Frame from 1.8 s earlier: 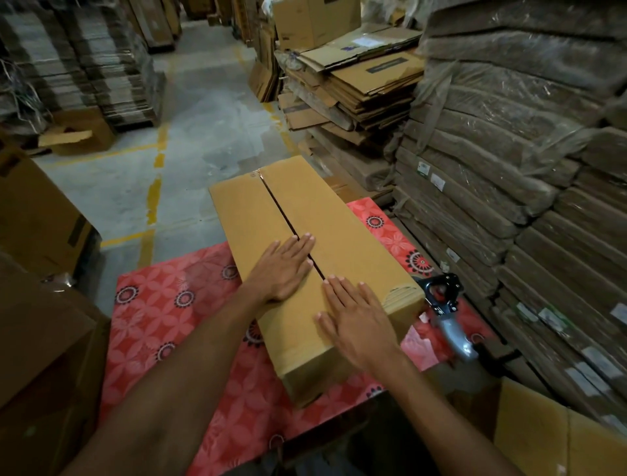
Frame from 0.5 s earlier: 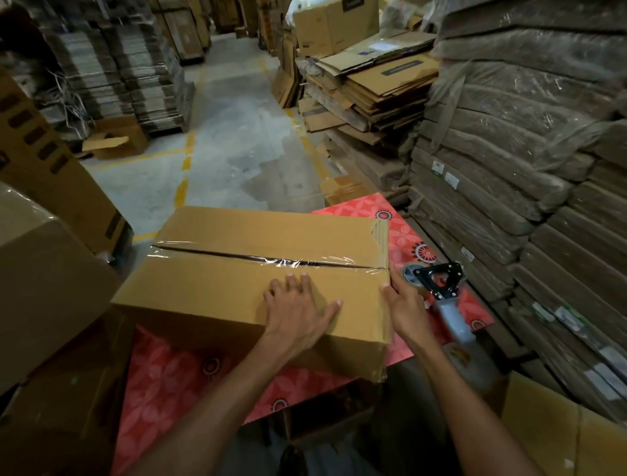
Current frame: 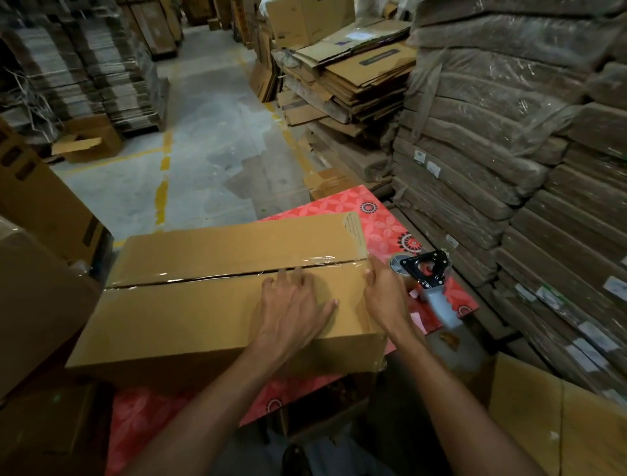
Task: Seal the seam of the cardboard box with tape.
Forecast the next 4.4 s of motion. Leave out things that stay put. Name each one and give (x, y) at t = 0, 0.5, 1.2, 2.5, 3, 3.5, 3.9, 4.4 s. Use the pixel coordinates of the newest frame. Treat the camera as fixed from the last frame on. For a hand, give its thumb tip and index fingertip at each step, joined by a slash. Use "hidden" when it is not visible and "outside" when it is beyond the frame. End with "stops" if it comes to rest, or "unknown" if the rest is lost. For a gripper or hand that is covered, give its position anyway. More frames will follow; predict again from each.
long plain cardboard box: (235, 299) (221, 305) (262, 295) stops
tape dispenser gun with clear tape roll: (427, 280) (427, 280) (429, 259) (373, 170) (396, 185) (379, 196) (383, 197) (376, 195)
left hand: (335, 295)/(303, 273) (352, 264)/(345, 231) (376, 247)/(360, 218) (339, 205)/(341, 204) (327, 172)/(327, 175) (330, 186)/(331, 189) (332, 190)/(332, 194) (337, 196)/(338, 202)
right hand: (371, 272)/(369, 256) (400, 242)/(396, 251) (429, 276)/(435, 291) (366, 216)/(373, 212) (392, 230)/(392, 229) (382, 236)/(384, 235) (385, 237)/(387, 242) (382, 233)/(381, 236)

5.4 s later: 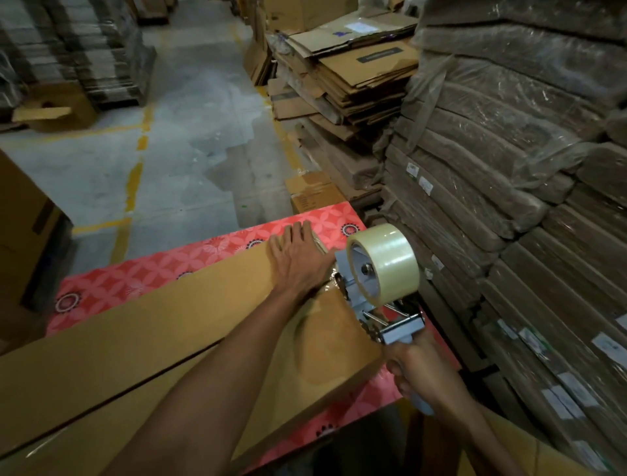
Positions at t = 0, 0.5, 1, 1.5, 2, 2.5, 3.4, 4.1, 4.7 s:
long plain cardboard box: (186, 358) (175, 340) (177, 334) stops
tape dispenser gun with clear tape roll: (382, 292) (348, 255) (394, 304) (385, 307) (422, 362) (415, 370) (418, 319) (401, 332) (401, 332)
left hand: (338, 243)/(306, 222) (302, 233)/(289, 206) (340, 236)/(325, 216) (344, 277)/(338, 276) (360, 276)/(353, 285) (369, 280)/(364, 285) (380, 344)/(375, 315) (308, 238)/(302, 218) (296, 222)/(301, 210)
right hand: (387, 361)/(386, 367) (360, 315)/(363, 319) (398, 379)/(391, 372) (406, 381)/(407, 392) (426, 449)/(433, 447) (422, 453)/(429, 457) (410, 374)/(419, 364) (335, 246)/(327, 241) (297, 245)/(306, 221)

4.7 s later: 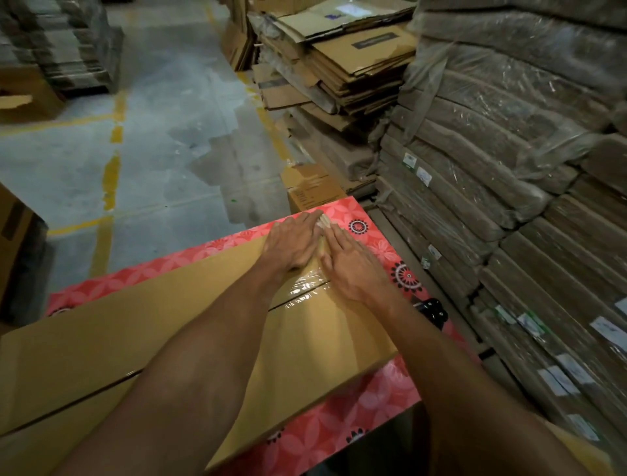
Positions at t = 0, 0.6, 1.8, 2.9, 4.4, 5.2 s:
long plain cardboard box: (196, 348) (196, 348) (199, 357) (224, 313) (214, 389) (220, 354)
tape dispenser gun with clear tape roll: (431, 314) (431, 314) (431, 314) (431, 314) (431, 314) (422, 323)
left hand: (317, 225)/(319, 211) (348, 278)/(351, 251) (341, 296)/(328, 261) (116, 355)/(99, 307) (338, 437)/(274, 414) (381, 333)/(355, 284)
right hand: (324, 251)/(329, 224) (350, 296)/(356, 263) (379, 359)/(421, 335) (225, 364)/(273, 325) outside/(393, 435) (428, 374)/(429, 370)

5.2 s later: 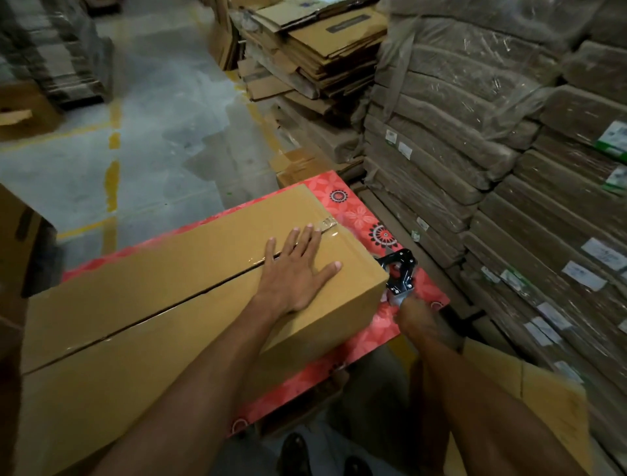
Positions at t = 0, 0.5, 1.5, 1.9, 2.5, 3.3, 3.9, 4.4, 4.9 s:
long plain cardboard box: (201, 314) (201, 314) (201, 314) (201, 314) (201, 314) (201, 314) (209, 305) (200, 288) (212, 280)
tape dispenser gun with clear tape roll: (398, 275) (405, 204) (351, 182) (348, 185) (346, 186) (325, 176) (361, 209) (335, 166) (370, 183)
left hand: (338, 261)/(318, 227) (337, 254)/(330, 227) (313, 193)/(319, 201) (291, 175)/(291, 177) (298, 171)/(299, 179) (303, 194)/(306, 189) (314, 178)/(303, 184) (300, 183)/(291, 168) (313, 174)/(291, 164)
right hand: (403, 316)/(404, 314) (403, 247)/(407, 249) (348, 242)/(354, 238) (349, 239)/(346, 237) (347, 240)/(348, 243) (340, 227)/(342, 239) (373, 269)/(377, 272) (348, 225)/(352, 230) (392, 244)/(394, 245)

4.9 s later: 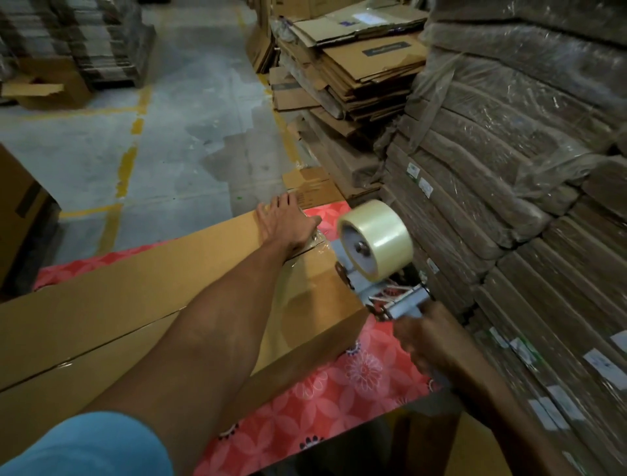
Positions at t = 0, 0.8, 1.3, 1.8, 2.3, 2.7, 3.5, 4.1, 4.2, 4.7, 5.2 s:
long plain cardboard box: (181, 324) (175, 338) (175, 338) (175, 338) (175, 338) (175, 338) (175, 338) (163, 367) (171, 359) (136, 393) (91, 400)
tape dispenser gun with clear tape roll: (377, 267) (399, 299) (420, 341) (445, 360) (390, 327) (394, 332) stops
left hand: (319, 216)/(298, 198) (352, 259)/(338, 272) (369, 282)/(374, 283) (383, 307)/(376, 297) (373, 319)/(362, 309) (298, 234)/(290, 214) (289, 222)/(287, 201) (135, 360)/(136, 317) (53, 394)/(55, 344) (18, 365)/outside outside/(15, 401)
right hand: (394, 328)/(396, 333) (419, 376)/(432, 386) (422, 418)/(434, 420) (421, 401)/(425, 416) (383, 373)/(401, 363) (337, 257)/(331, 249) (307, 284)/(317, 250) (204, 333)/(208, 289) (244, 301)/(245, 267) (193, 411)/(262, 369) (203, 360)/(240, 349)

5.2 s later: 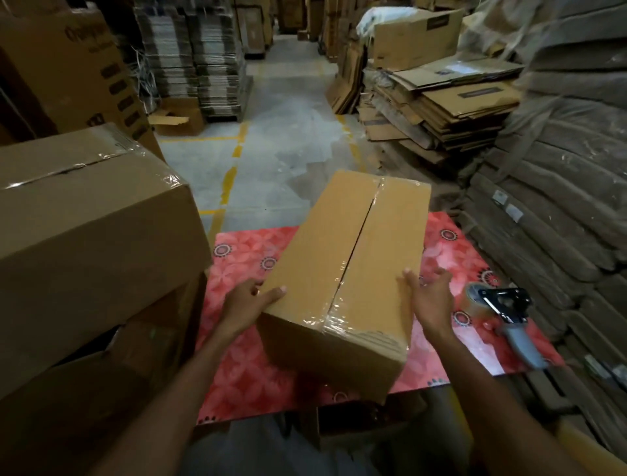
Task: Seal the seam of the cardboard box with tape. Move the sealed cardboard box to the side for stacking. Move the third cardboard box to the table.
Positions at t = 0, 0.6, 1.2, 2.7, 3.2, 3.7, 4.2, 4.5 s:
long plain cardboard box: (348, 275) (336, 164) outside (94, 152) hidden hidden hidden hidden
square cardboard box with handwriting: (593, 451) (593, 451) (593, 451) (593, 451) (593, 451) (593, 451) outside outside
left hand: (286, 288)/(274, 285) (234, 187)/(217, 177) unknown
right hand: (404, 271)/(418, 274) (392, 235)/(426, 186) unknown

